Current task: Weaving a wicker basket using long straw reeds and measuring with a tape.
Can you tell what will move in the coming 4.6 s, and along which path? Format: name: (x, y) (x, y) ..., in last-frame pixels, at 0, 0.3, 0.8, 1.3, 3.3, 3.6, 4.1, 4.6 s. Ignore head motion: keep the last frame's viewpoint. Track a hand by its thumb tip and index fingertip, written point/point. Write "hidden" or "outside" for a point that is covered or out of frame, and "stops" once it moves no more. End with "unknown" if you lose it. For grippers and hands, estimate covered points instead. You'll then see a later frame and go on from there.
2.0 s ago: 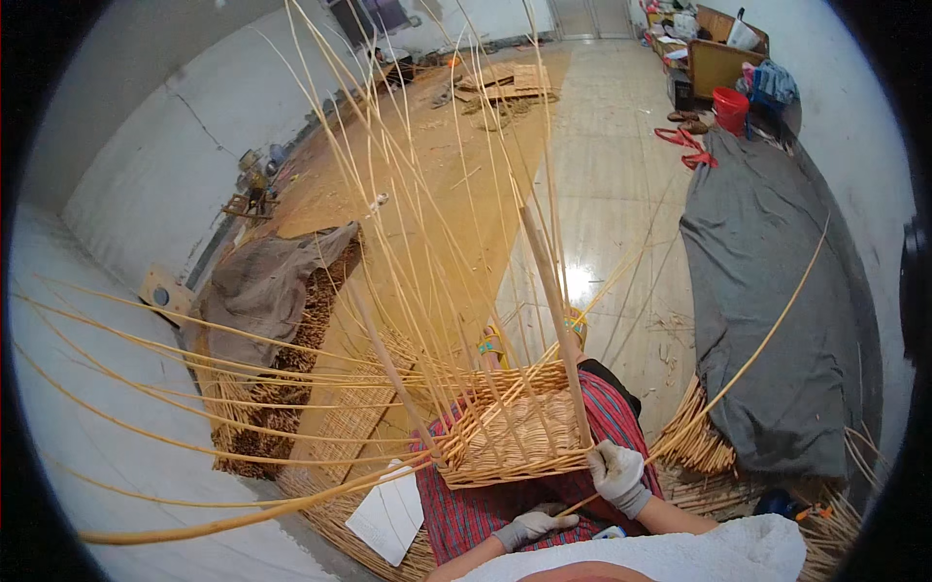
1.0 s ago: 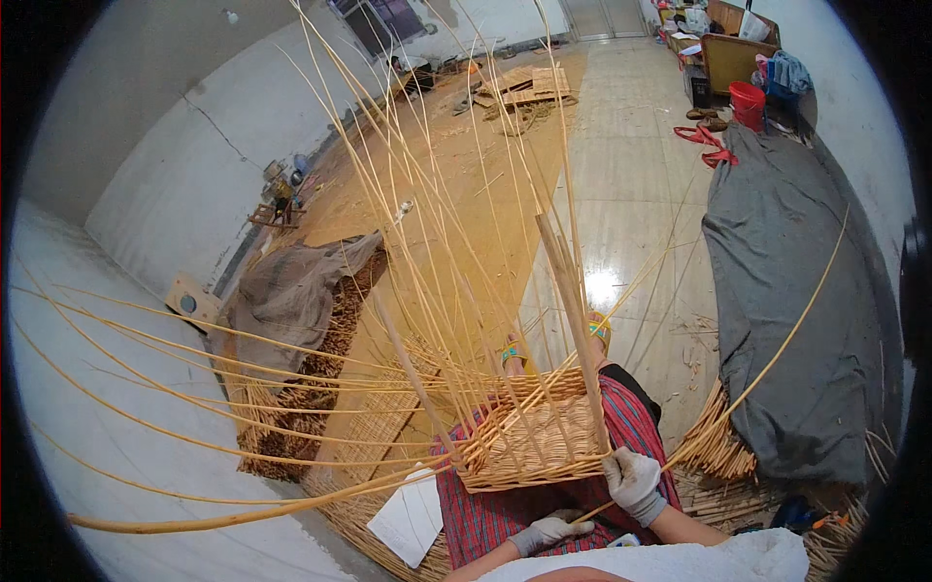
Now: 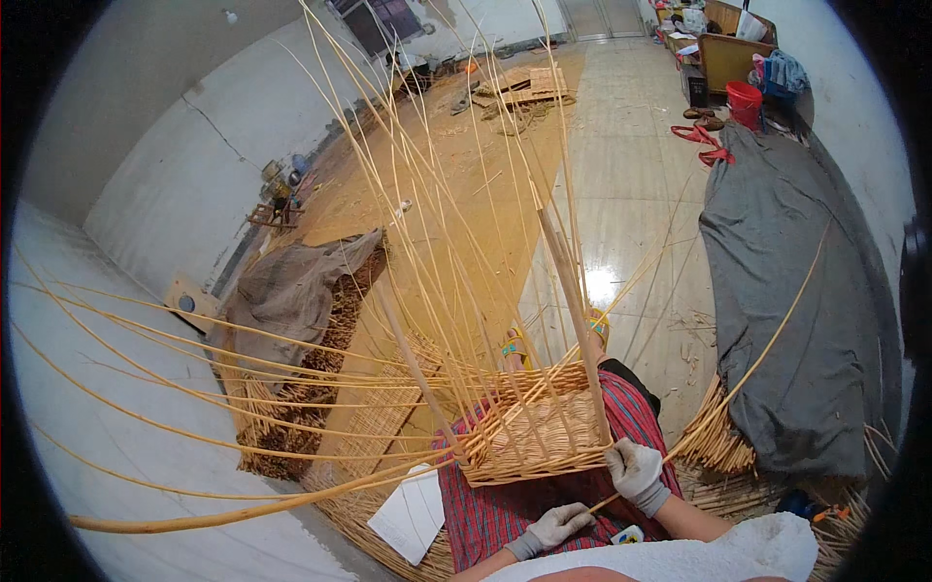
long straw reed: (740, 386) (740, 379) (713, 397) (751, 414) (701, 324) (714, 315) (712, 310) (371, 420)
left hand: (589, 517)/(592, 519) (587, 513)/(587, 514) (577, 520)/(582, 542) (571, 514)/(573, 512) (562, 443)/(565, 409) (574, 433)/(574, 393) (584, 440)/(574, 383) (584, 438)/(586, 418)
right hand: (604, 451)/(613, 453) (613, 481)/(610, 487) (688, 433)/(687, 413) (725, 415)/(736, 409) (594, 439)/(583, 397) (601, 432)/(596, 386) (687, 333)/(663, 341) (522, 448)/(519, 423)

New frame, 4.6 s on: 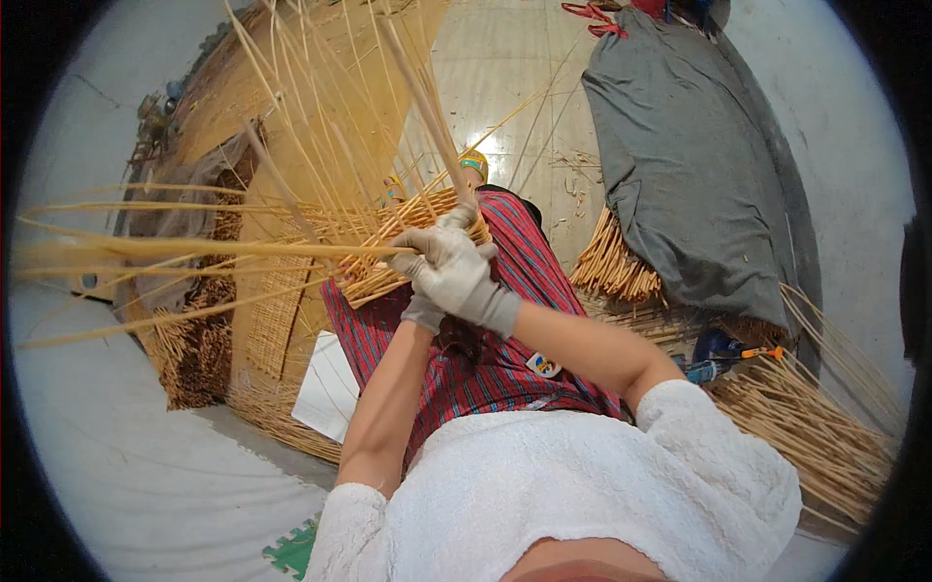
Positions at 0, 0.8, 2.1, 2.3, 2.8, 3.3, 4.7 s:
partly woven wicker basket: (403, 244) (432, 241) (408, 250) stops
long straw reed: (248, 249) (277, 154) hidden hidden hidden hidden hidden
left hand: (470, 245)/(469, 225) (416, 207)/(416, 196) (418, 295)/(404, 259) (414, 293)/(404, 259) (462, 298)/(452, 268) (542, 345)/(544, 342) (545, 347)/(545, 341)
right hand: (402, 250)/(396, 227) (452, 231)/(474, 208) (450, 224)/(458, 184) (457, 220)/(463, 182) (494, 241)/(502, 204) (566, 354)/(572, 347) (590, 279)/(593, 284)

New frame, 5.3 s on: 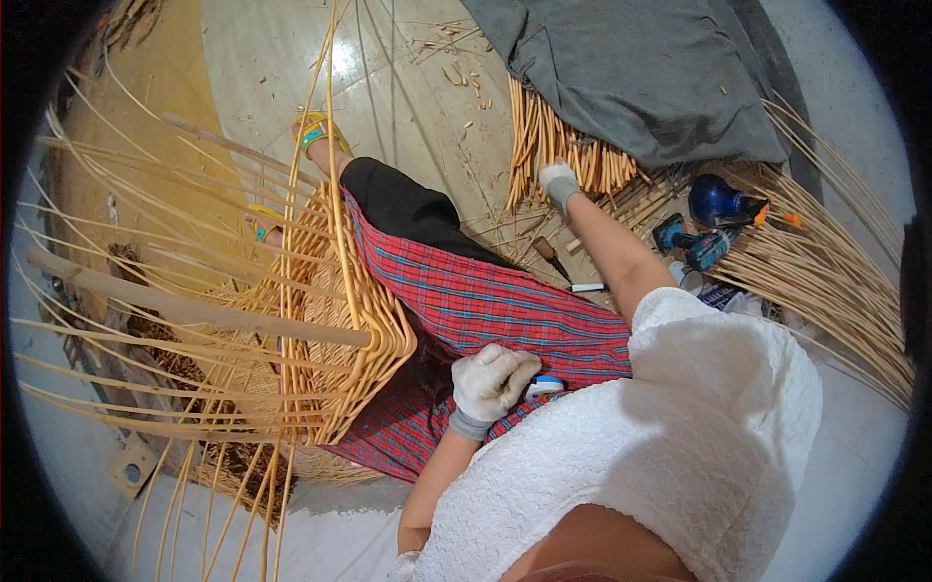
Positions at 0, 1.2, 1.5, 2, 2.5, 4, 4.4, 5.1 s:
long straw reed: hidden (571, 171) (573, 287) (402, 474) hidden (533, 283) (510, 300) (519, 295)
long straw reed: hidden (579, 185) (683, 494) outside hidden (522, 448) (483, 461) (421, 482)
long straw reed: hidden (588, 183) (669, 443) outside hidden (534, 406) (498, 419) (432, 428)
left hand: (532, 363)/(531, 359) (525, 352)/(525, 348) (512, 355)/(527, 317) outside outside (455, 392)/(443, 390) (448, 393)/(437, 393) (405, 393)/(398, 389)
right hand: (540, 169)/(544, 170) (567, 214)/(553, 221) (526, 392)/(496, 402) (377, 417)/(364, 407) unknown

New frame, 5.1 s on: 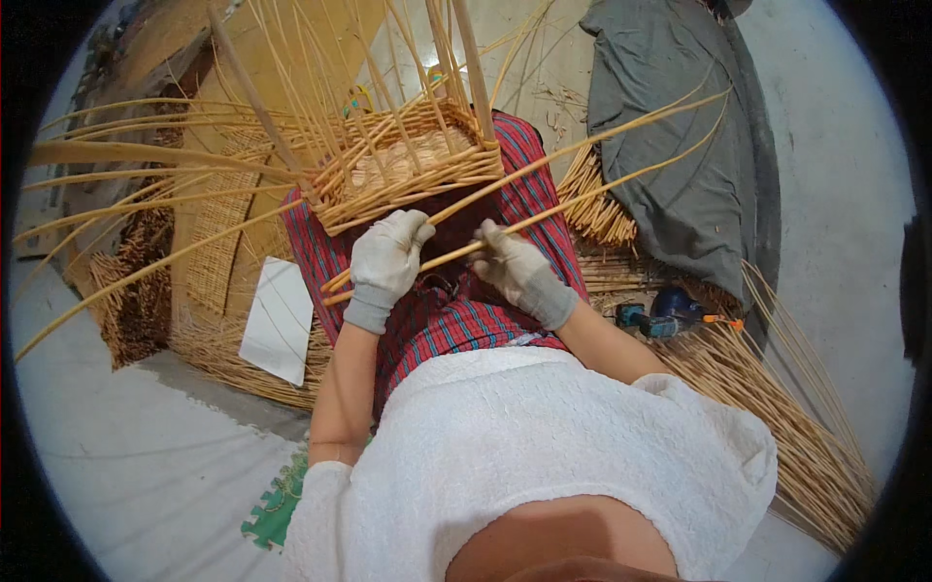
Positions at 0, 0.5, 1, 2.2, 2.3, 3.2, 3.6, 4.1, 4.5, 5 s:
partly woven wicker basket: (403, 163) (404, 160) (404, 160) (387, 173) (381, 176) (398, 169) (402, 162) stops
long straw reed: (561, 207) (640, 134) (641, 167) (379, 9) (382, 1) (616, 295) (644, 84) (627, 69) (600, 64) (600, 64)
long straw reed: (532, 166) (574, 190) (574, 190) (574, 190) (574, 190) (574, 190) (574, 190) (574, 190) (563, 193) (596, 149)
long straw reed: (532, 170) (567, 154) stops
left hand: (429, 231)/(423, 227) (394, 203)/(379, 157) (403, 187)/(372, 148) (429, 153)/(428, 180) (431, 160)/(428, 188) (451, 153)/(431, 175) (435, 169)/(406, 149) (402, 213)/(378, 163) (406, 212)/(377, 166) (377, 249)/(371, 244)
right hand: (491, 218)/(477, 233) (592, 131)/(600, 122) (560, 170)/(565, 161) (359, 39)/(368, 18) (383, 28)/(393, 20) (541, 176)/(510, 198) (527, 115)/(519, 124) (429, 212)/(429, 162) (472, 206)/(479, 191) (515, 180)/(516, 170)

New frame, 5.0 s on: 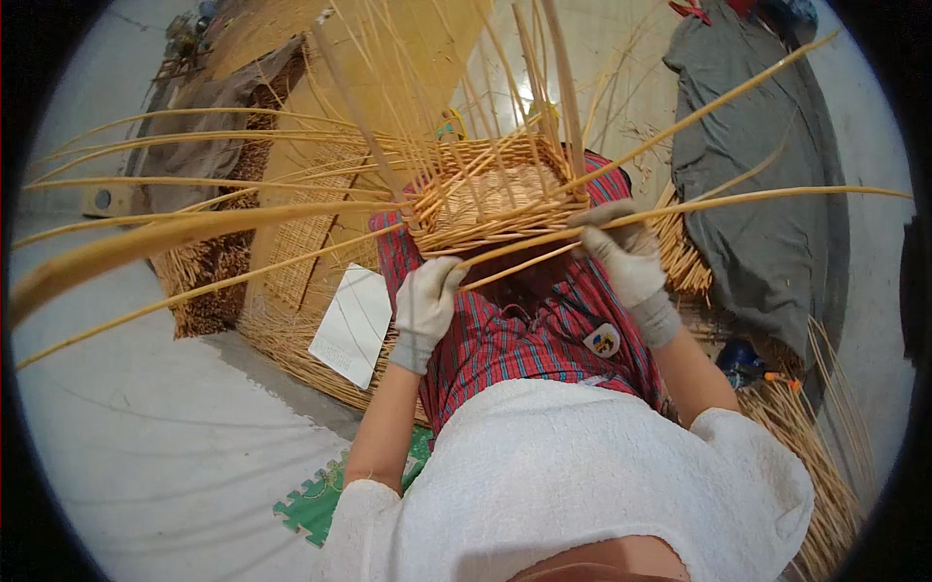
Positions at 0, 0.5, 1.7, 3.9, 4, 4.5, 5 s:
long straw reed: (677, 208) (677, 222) (451, 36) (712, 143) (719, 146) (700, 167) (700, 167)
long straw reed: (561, 252) (561, 252) (561, 252) (561, 252) (561, 252) (618, 254) (623, 165)
left hand: (463, 275)/(457, 268) (465, 254)/(444, 201) (497, 195)/(492, 207) (531, 221)/(521, 179) (513, 240)/(519, 186) (517, 235)/(512, 201) (403, 237)/(393, 228)
right hand: (600, 225)/(602, 214) (612, 219)/(619, 211) (456, 90)/(473, 59) (582, 176)/(573, 135) (542, 223)/(520, 172) (525, 270)/(531, 225) (578, 175)/(582, 168)

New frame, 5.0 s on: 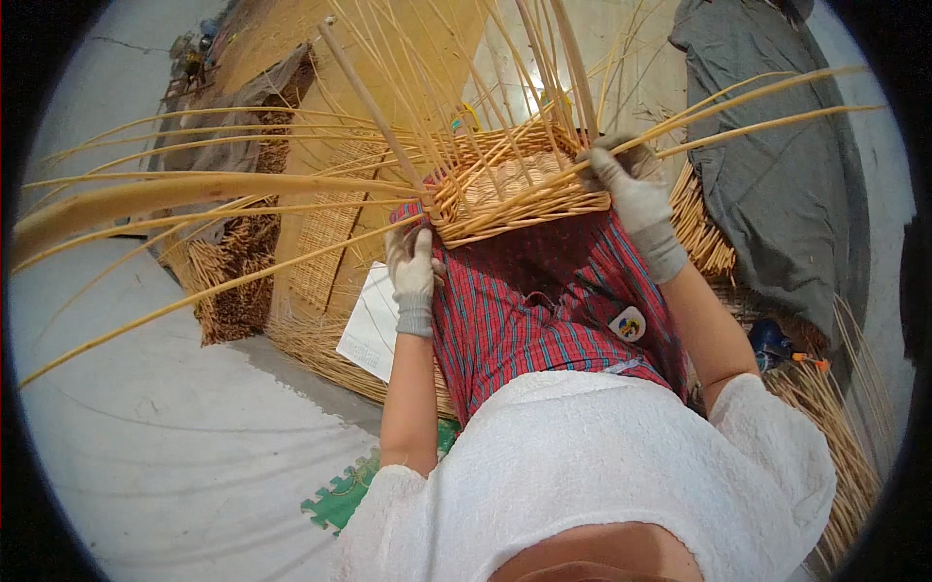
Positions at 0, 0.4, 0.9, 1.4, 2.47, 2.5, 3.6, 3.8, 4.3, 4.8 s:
long straw reed: (633, 143) (659, 198) (642, 189) (655, 190) (704, 99) (699, 90) (495, 42) (546, 29) (662, 111) (703, 124)
left hand: (423, 231)/(413, 223) (435, 222)/(422, 220) (436, 220)/(430, 221) (499, 231)/(475, 199) (496, 190)/(488, 196) (495, 189)/(487, 196) (530, 173)/(526, 182) (536, 171)/(527, 183) (554, 148)/(515, 140) (511, 214)/(510, 175)
right hand: (591, 156)/(594, 150) (558, 214)/(564, 210) (576, 196)/(577, 198) (575, 193)/(576, 191) (593, 154)/(573, 161) (588, 155)/(568, 161) (478, 75)/(477, 49) (530, 80)/(531, 65) (611, 135)/(609, 136) (539, 197)/(524, 164)

